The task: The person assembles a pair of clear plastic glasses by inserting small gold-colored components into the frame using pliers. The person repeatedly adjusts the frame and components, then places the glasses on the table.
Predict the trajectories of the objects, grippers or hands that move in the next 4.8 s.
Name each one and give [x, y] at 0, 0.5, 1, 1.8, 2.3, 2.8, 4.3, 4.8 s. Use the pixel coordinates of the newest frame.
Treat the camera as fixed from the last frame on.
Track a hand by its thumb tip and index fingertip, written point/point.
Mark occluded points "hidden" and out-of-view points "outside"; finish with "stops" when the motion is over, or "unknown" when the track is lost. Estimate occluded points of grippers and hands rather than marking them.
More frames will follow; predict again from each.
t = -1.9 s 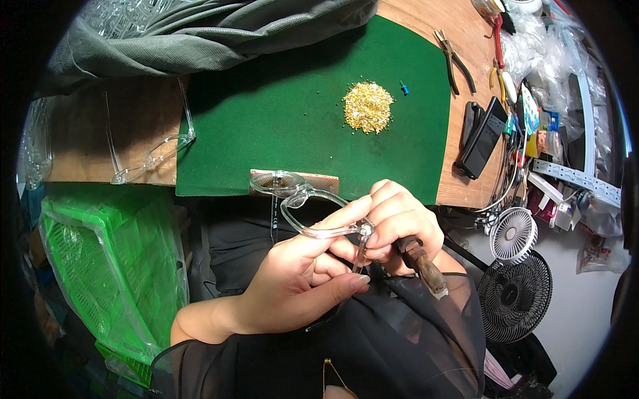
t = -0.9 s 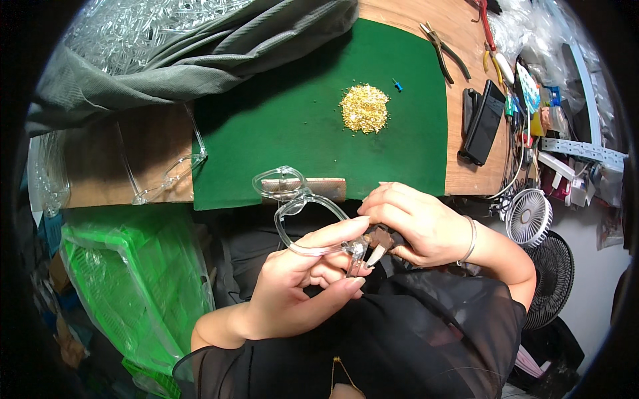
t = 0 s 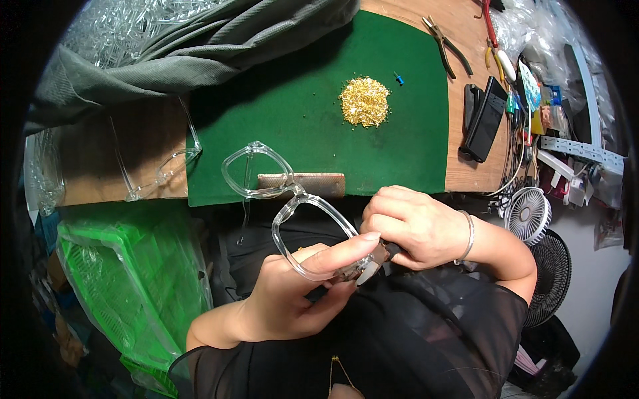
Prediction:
clear plastic glasses frame: [296, 190] [304, 188] [297, 186] [260, 151] [271, 145] [322, 137] [335, 146] [340, 151]
rusty pliers with padded jaws: [381, 253] [383, 254] [379, 247] [372, 161] [360, 128] [414, 197] [413, 258] [420, 255]
left hand: [343, 282]/[369, 234] [340, 278]/[375, 240] [346, 275]/[371, 228] [321, 298]/[319, 220] [311, 224]/[226, 151] [350, 242]/[282, 142] [359, 245]/[290, 154] [356, 252]/[291, 156]
right hand: [383, 251]/[371, 234] [383, 249]/[386, 234] [383, 238]/[368, 221] [380, 169]/[375, 143] [358, 138]/[367, 129] [372, 195]/[374, 192] [356, 251]/[360, 236] [360, 258]/[364, 238]

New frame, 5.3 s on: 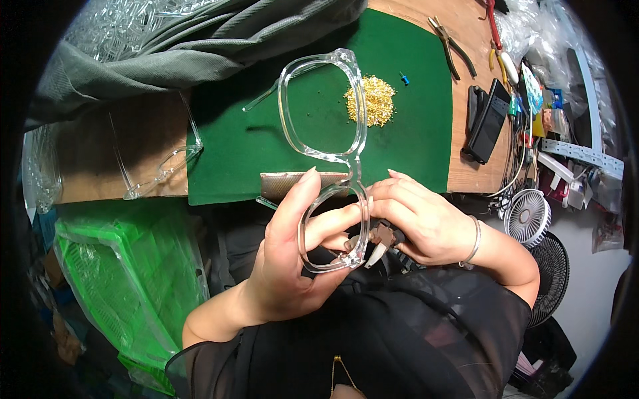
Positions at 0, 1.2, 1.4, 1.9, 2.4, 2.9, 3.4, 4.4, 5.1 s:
clear plastic glasses frame: [354, 169] [402, 209] [404, 211] [388, 203] [363, 179] [290, 107] [307, 125] [345, 137] [370, 150]
rusty pliers with padded jaws: [383, 236] [386, 257] [387, 257] [381, 248] [373, 237] [353, 162] [391, 140] [424, 216] [431, 244]
left hand: [351, 261]/[308, 165] [362, 269]/[374, 230] [355, 266]/[379, 227] [356, 260]/[361, 215] [352, 247]/[329, 181] [336, 235]/[248, 114] [333, 231]/[250, 122] [364, 238]/[306, 145] [368, 242]/[324, 159]
right hand: [388, 236]/[371, 213] [383, 233]/[381, 223] [384, 234]/[379, 224] [380, 233]/[370, 217] [378, 235]/[367, 215] [365, 170]/[354, 131] [385, 152]/[389, 138] [373, 224]/[379, 213] [374, 251]/[377, 236]

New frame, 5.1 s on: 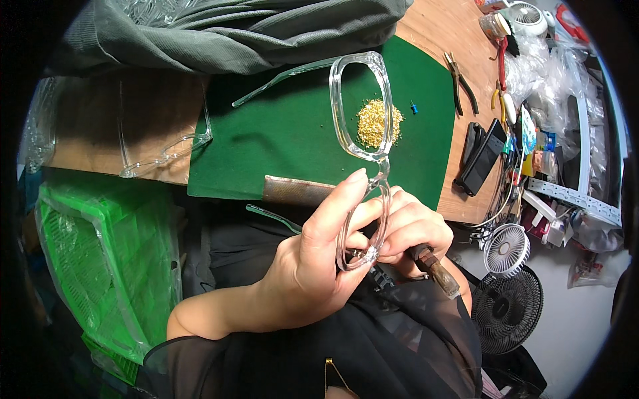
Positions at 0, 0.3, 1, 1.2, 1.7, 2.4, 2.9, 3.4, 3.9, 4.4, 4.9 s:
clear plastic glasses frame: [383, 170] [381, 168] [379, 171] [380, 172] [379, 175] [371, 174] [369, 177] [370, 180] [368, 167] [361, 174] [355, 154]
rusty pliers with padded jaws: [426, 260] [424, 263] [419, 266] [421, 264] [415, 269] [432, 250] [377, 258] [378, 262] [386, 258] [372, 261] [380, 251]
left hand: [366, 254]/[352, 171] [371, 254]/[350, 167] [369, 263]/[345, 167] [372, 266]/[347, 168] [370, 267]/[350, 175] [362, 273]/[342, 166] [356, 272]/[342, 170] [357, 273]/[339, 169] [365, 272]/[330, 154] [363, 269]/[314, 160] [355, 263]/[316, 140]
right hand: [374, 262]/[378, 249] [372, 263]/[377, 249] [367, 267]/[374, 253] [367, 267]/[375, 253] [363, 268]/[374, 255] [386, 252]/[389, 234] [371, 281]/[368, 259] [366, 285]/[374, 270] [377, 285]/[367, 273] [361, 280]/[379, 269] [376, 280]/[362, 271]

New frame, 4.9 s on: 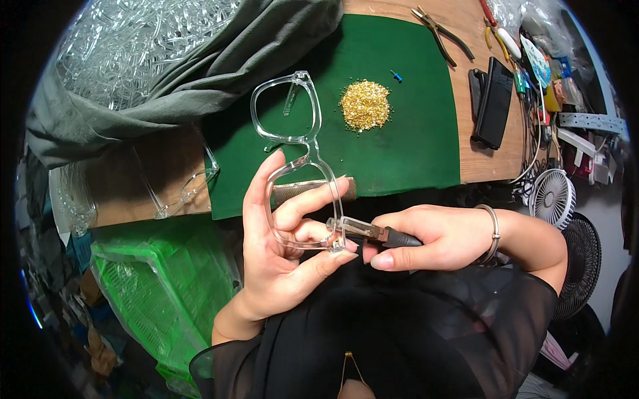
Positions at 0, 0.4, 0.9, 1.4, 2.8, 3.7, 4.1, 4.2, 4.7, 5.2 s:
clear plastic glasses frame: [313, 150] [316, 141] [322, 142] [264, 132] [312, 172] [309, 218] [350, 228] [352, 227] [358, 232] [360, 235]
rusty pliers with padded jaws: [380, 234] [384, 231] [383, 231] [389, 161] [367, 173] [366, 146] [412, 200] [417, 204] [424, 217] [426, 219]
left hand: [345, 251]/[273, 150] [350, 242]/[276, 143] [358, 241]/[281, 144] [306, 255]/[229, 135] [330, 228]/[276, 176] [287, 221]/[306, 228] [357, 254]/[356, 204] [361, 257]/[361, 208] [365, 269]/[367, 217] [362, 266]/[367, 217]
right hand: [375, 265]/[371, 258] [382, 266]/[380, 254] [381, 258]/[389, 237] [381, 189]/[373, 173] [375, 179]/[363, 142] [371, 153]/[372, 140] [369, 201]/[374, 191] [363, 218]/[373, 203] [371, 227]/[375, 214] [372, 233]/[382, 216]

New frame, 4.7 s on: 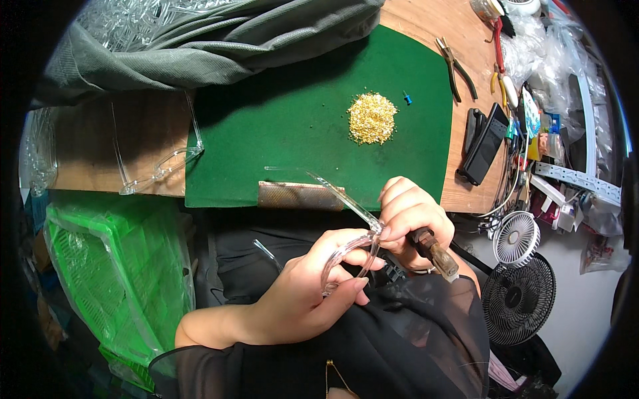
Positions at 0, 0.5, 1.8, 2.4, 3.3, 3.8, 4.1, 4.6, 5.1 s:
clear plastic glasses frame: [355, 247] [357, 250] [336, 266] [339, 276] [330, 266] [329, 264] [321, 254] [303, 288] [321, 252]
rusty pliers with padded jaws: [426, 243] [427, 245] [371, 251] [370, 260] [367, 248] [362, 250] [376, 228] [347, 180] [369, 153]
left hand: [355, 284]/[364, 233] [352, 281]/[364, 233] [338, 297]/[349, 258] [324, 295]/[346, 269] [332, 289]/[341, 254] [329, 280]/[343, 251] [331, 280]/[336, 233] [305, 295]/[332, 221] [334, 282]/[337, 227]
right hand: [371, 245]/[380, 233] [372, 251]/[386, 236] [370, 257]/[367, 237] [365, 256]/[372, 244] [369, 249]/[367, 229] [363, 252]/[369, 234] [373, 246]/[366, 217] [358, 191]/[357, 149] [372, 161]/[376, 152]

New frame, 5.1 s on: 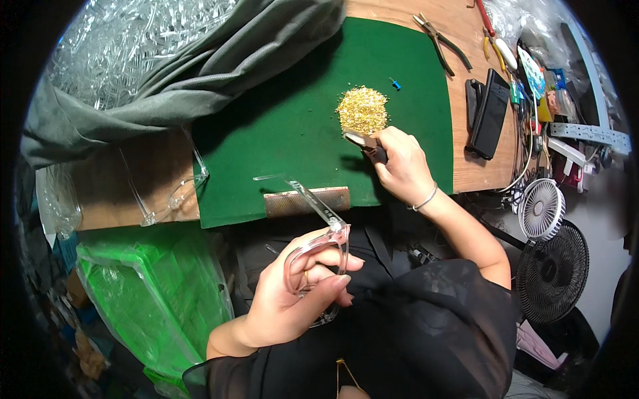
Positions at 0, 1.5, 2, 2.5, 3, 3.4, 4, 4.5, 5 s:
clear plastic glasses frame: [324, 254] [367, 260] [363, 258] [362, 259] [361, 260] [364, 262] [355, 270] [356, 274] [361, 281]
rusty pliers with padded jaws: [370, 148] [429, 255] [433, 267] [434, 261] [434, 239] [433, 233] [398, 249] [393, 256] [395, 265]
left hand: [340, 282]/[337, 228] [366, 296]/[370, 244] [363, 294]/[371, 240] [364, 296]/[371, 245] [363, 296]/[372, 245] [364, 298]/[374, 253] [352, 304]/[371, 261] [354, 300]/[366, 274] [352, 298]/[369, 275]
right hand: [374, 155]/[377, 145] [375, 254]/[384, 249] [377, 255]/[385, 247] [374, 256]/[384, 247] [374, 257]/[380, 241] [380, 262]/[383, 242] [395, 260]/[387, 236] [396, 264]/[384, 240] [397, 272]/[391, 250]

